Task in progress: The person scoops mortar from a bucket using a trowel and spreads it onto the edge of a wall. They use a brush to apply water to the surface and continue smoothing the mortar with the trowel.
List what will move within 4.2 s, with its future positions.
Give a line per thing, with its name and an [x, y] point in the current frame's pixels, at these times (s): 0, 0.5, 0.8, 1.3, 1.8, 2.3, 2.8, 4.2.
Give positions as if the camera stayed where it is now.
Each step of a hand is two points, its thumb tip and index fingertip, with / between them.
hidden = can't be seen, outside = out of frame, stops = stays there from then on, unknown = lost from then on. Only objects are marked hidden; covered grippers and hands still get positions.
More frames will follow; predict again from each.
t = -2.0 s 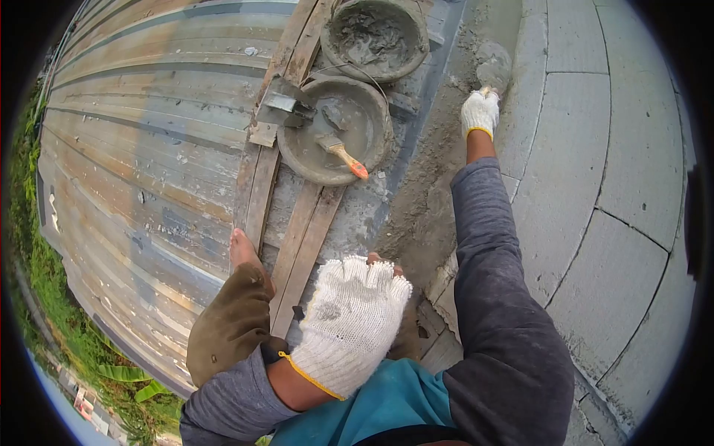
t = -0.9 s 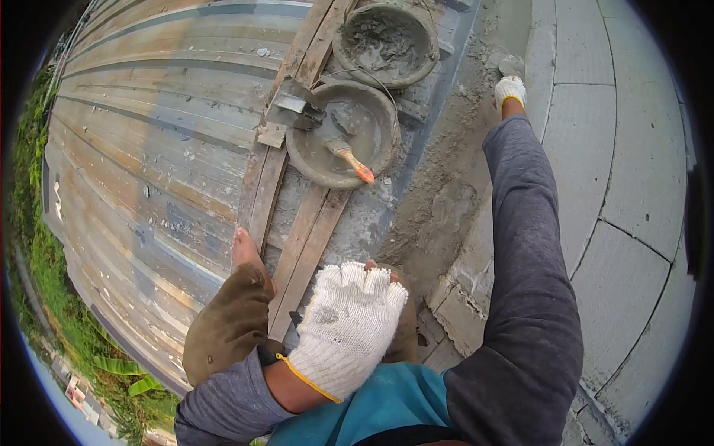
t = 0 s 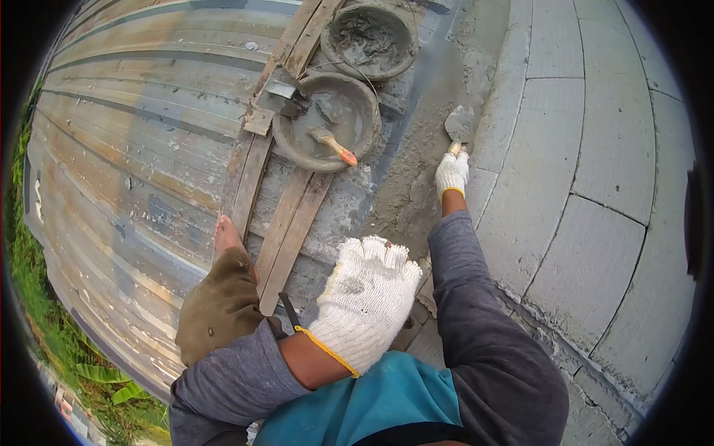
steel trowel with wooden handle: [459, 136] [397, 52] [382, 50] [371, 58] [372, 57] [383, 53] [477, 106] [475, 104]
left hand: [395, 288]/[401, 264] [394, 316]/[400, 299] [386, 311]/[388, 290] [387, 301]/[389, 286] [386, 299]/[387, 285] [389, 300]/[392, 287] [406, 307]/[408, 294] [405, 288]/[408, 277]
right hand: [449, 146]/[457, 148] [414, 76]/[424, 66] [396, 53]/[403, 51] [385, 62]/[393, 57] [389, 65]/[396, 56] [406, 67]/[407, 69] [464, 120]/[479, 119] [468, 104]/[468, 108]

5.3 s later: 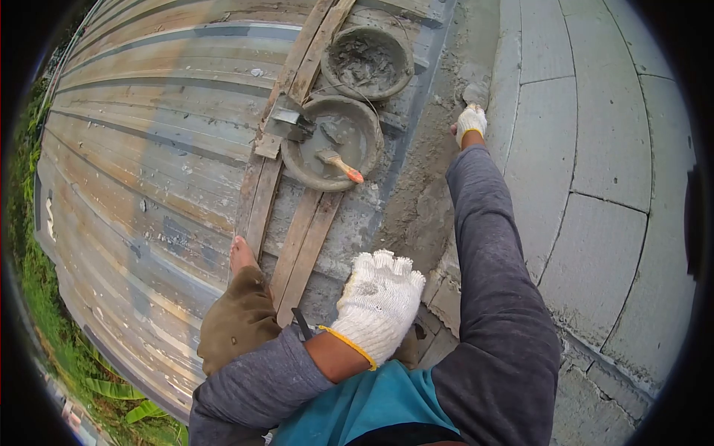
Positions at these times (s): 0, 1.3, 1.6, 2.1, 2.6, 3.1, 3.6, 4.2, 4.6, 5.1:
steel trowel with wooden handle: [474, 101] [471, 114] [472, 103] [454, 160] [472, 106] [465, 119] [471, 102] [448, 154] [463, 127] [455, 163]
left hand: [401, 293]/[402, 282] [406, 298]/[408, 285] [402, 287]/[402, 275] [410, 299]/[411, 289] [399, 297]/[401, 285] [395, 293]/[399, 270] [396, 302]/[401, 280] [403, 308]/[409, 290] [402, 315]/[404, 299] [402, 317]/[404, 303]
right hand: [477, 101]/[469, 104] [474, 128]/[478, 118] [473, 108]/[477, 107] [447, 169]/[457, 165] [468, 106]/[471, 107] [463, 124]/[462, 128] [471, 99]/[458, 103] [434, 155]/[439, 158] [454, 141]/[464, 135] [449, 176]/[457, 168]

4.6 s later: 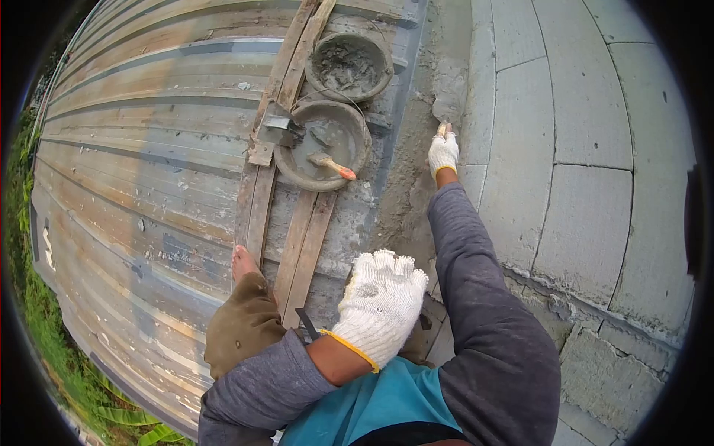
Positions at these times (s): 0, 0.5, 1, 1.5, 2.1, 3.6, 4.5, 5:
steel trowel with wooden handle: [445, 118] [442, 153] [411, 214] [295, 186] [317, 170] [321, 174] [260, 157] [250, 184]
left hand: [406, 293]/[406, 278] [407, 295]/[406, 281] [407, 277]/[386, 251] [355, 215]/[338, 207] [347, 194]/[342, 210] [359, 202]/[352, 216] [291, 168]/[293, 183] [281, 196]/[290, 205]
right hand: [438, 132]/[447, 126] [437, 165]/[444, 158] [410, 261]/[417, 234] [402, 159]/[406, 149] [442, 112]/[445, 102] [448, 106]/[447, 100] [438, 78]/[424, 74] [451, 84]/[452, 80]

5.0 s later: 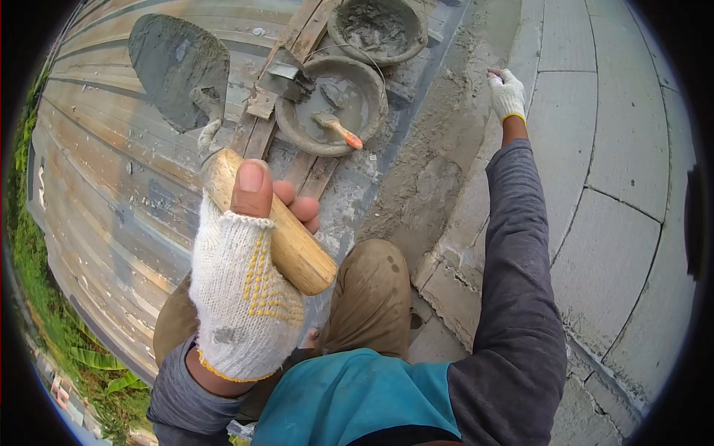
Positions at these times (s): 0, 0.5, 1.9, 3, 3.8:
steel trowel with wooden handle: [210, 134] [244, 118] [336, 66] [385, 49] [487, 122]
left hand: [244, 156]/[267, 170] [270, 135]/[272, 160] [360, 181]/[327, 144] [385, 272]/[391, 236] [429, 293]/[438, 267]
right hand: [490, 70]/[491, 66] [475, 93]/[476, 90] [362, 139]/[358, 124] [398, 41]/[402, 58] [483, 136]/[493, 130]

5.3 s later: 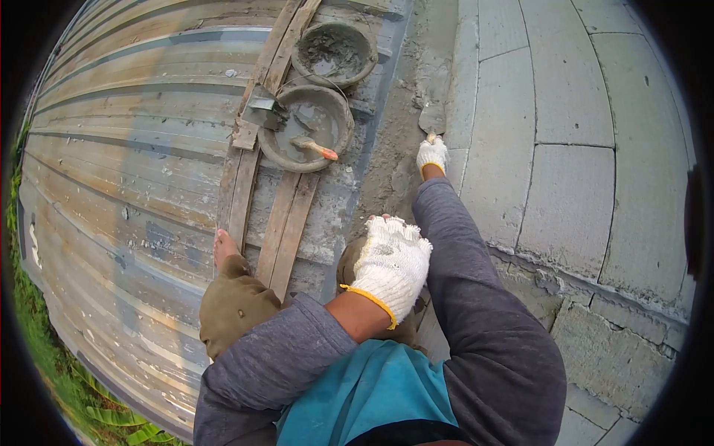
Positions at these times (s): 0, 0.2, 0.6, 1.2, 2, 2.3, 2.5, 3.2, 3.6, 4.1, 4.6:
steel trowel with wooden handle: [432, 129] [425, 154] [422, 118] [423, 153] [428, 110] [430, 127] [421, 155] [427, 108] [421, 152] [426, 108] [423, 126]
right hand: [424, 138]/[433, 135] [415, 165]/[430, 159] [422, 124]/[424, 132] [415, 157]/[418, 158] [426, 109]/[426, 128] [425, 124]/[411, 138] [414, 158]/[407, 165] [425, 110]/[427, 124] [414, 155]/[417, 155] [425, 111]/[427, 121] [416, 129]/[420, 131]

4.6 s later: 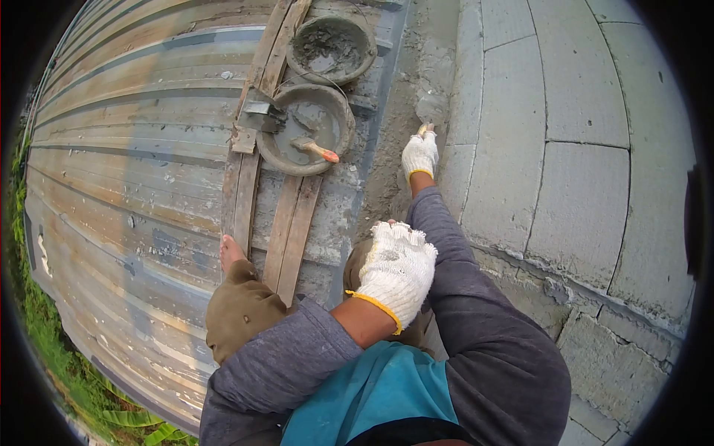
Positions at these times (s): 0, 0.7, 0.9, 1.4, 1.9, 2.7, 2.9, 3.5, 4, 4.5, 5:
steel trowel with wooden handle: [427, 122] [418, 138] [426, 121] [421, 137] [431, 108] [436, 132] [429, 130] [437, 106] [433, 109] [428, 127] [423, 110]
left hand: [413, 261]/[415, 244] [413, 263]/[411, 251] [410, 261]/[409, 244] [413, 268]/[414, 251] [401, 260]/[404, 244] [399, 279]/[398, 265] [403, 273]/[402, 258] [402, 260]/[401, 248] [412, 263]/[412, 251] [399, 248]/[395, 232] [404, 259]/[403, 246]
right hand: [420, 125]/[425, 127] [408, 157]/[421, 145] [417, 135]/[425, 132] [409, 150]/[425, 140] [429, 106]/[421, 111] [428, 143]/[435, 137] [425, 138]/[434, 133] [434, 109]/[436, 109] [424, 121]/[434, 113] [417, 138]/[434, 135] [412, 123]/[426, 115]

